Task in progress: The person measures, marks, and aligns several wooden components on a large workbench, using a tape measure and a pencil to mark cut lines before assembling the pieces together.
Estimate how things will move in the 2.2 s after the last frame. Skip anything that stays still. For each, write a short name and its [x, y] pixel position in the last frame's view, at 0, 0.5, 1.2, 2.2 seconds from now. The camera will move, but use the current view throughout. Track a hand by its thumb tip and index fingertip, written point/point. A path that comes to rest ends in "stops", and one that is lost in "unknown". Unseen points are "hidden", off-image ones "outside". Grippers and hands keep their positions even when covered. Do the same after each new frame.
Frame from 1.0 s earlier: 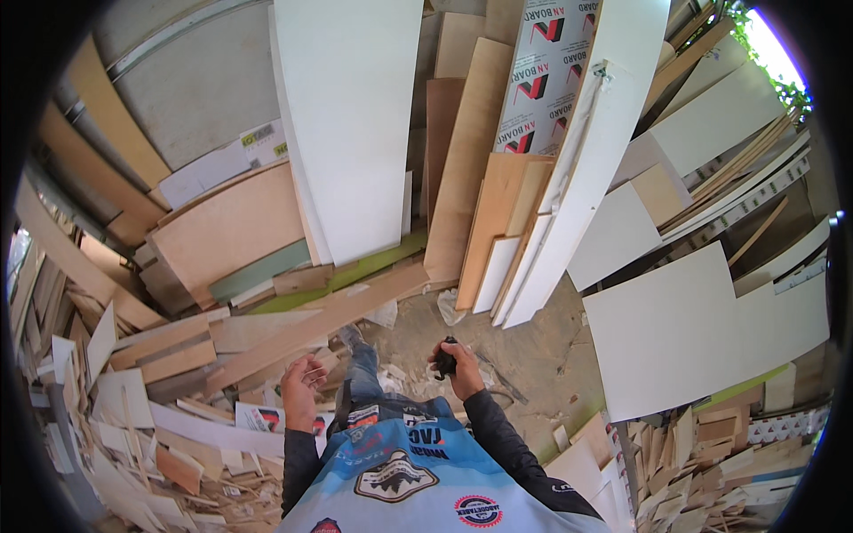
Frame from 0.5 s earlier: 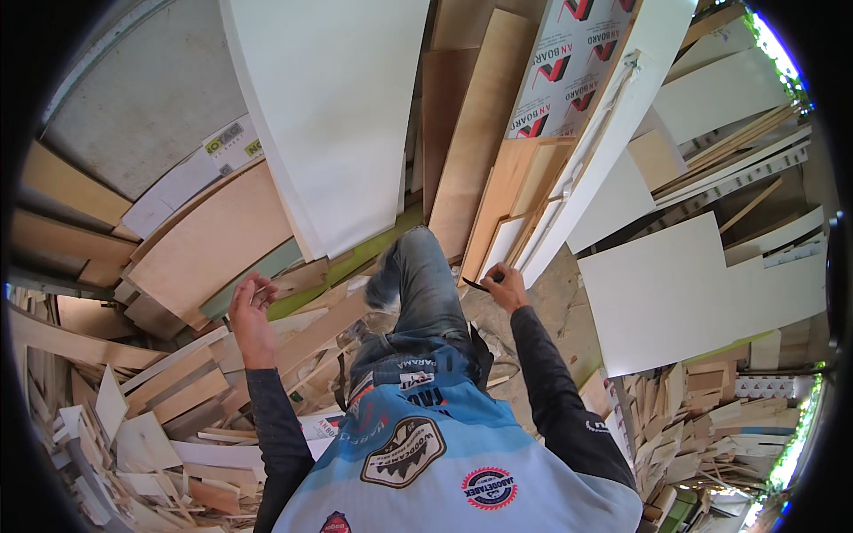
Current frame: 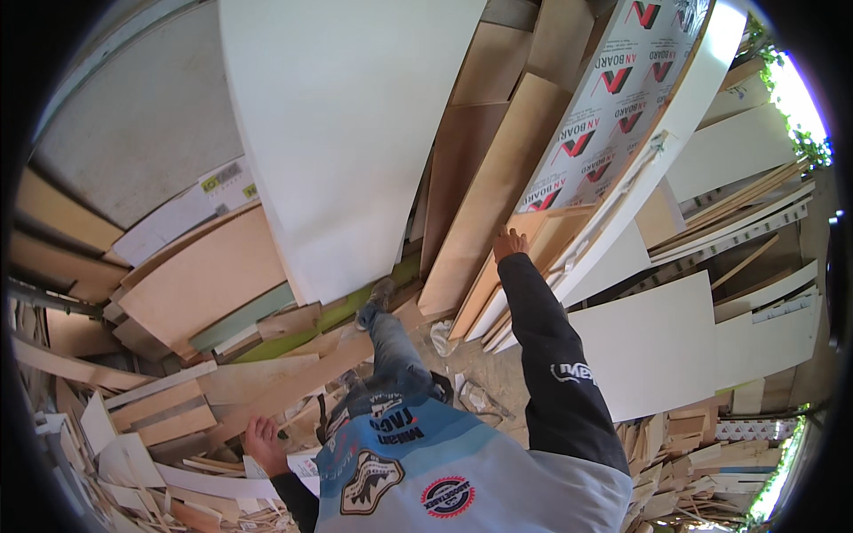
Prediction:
large white board: [340, 133] [340, 133] [237, 131] [210, 137]
black tape measure: [511, 298] [528, 253] hidden [505, 291]
left hand: [247, 422]/[253, 415] [187, 219]/[181, 212] [190, 146]/[176, 175] [182, 159]/[162, 175]
right hand: [497, 243]/[499, 243] [506, 260]/[510, 258] [502, 276]/[505, 278] [478, 291]/[482, 292]

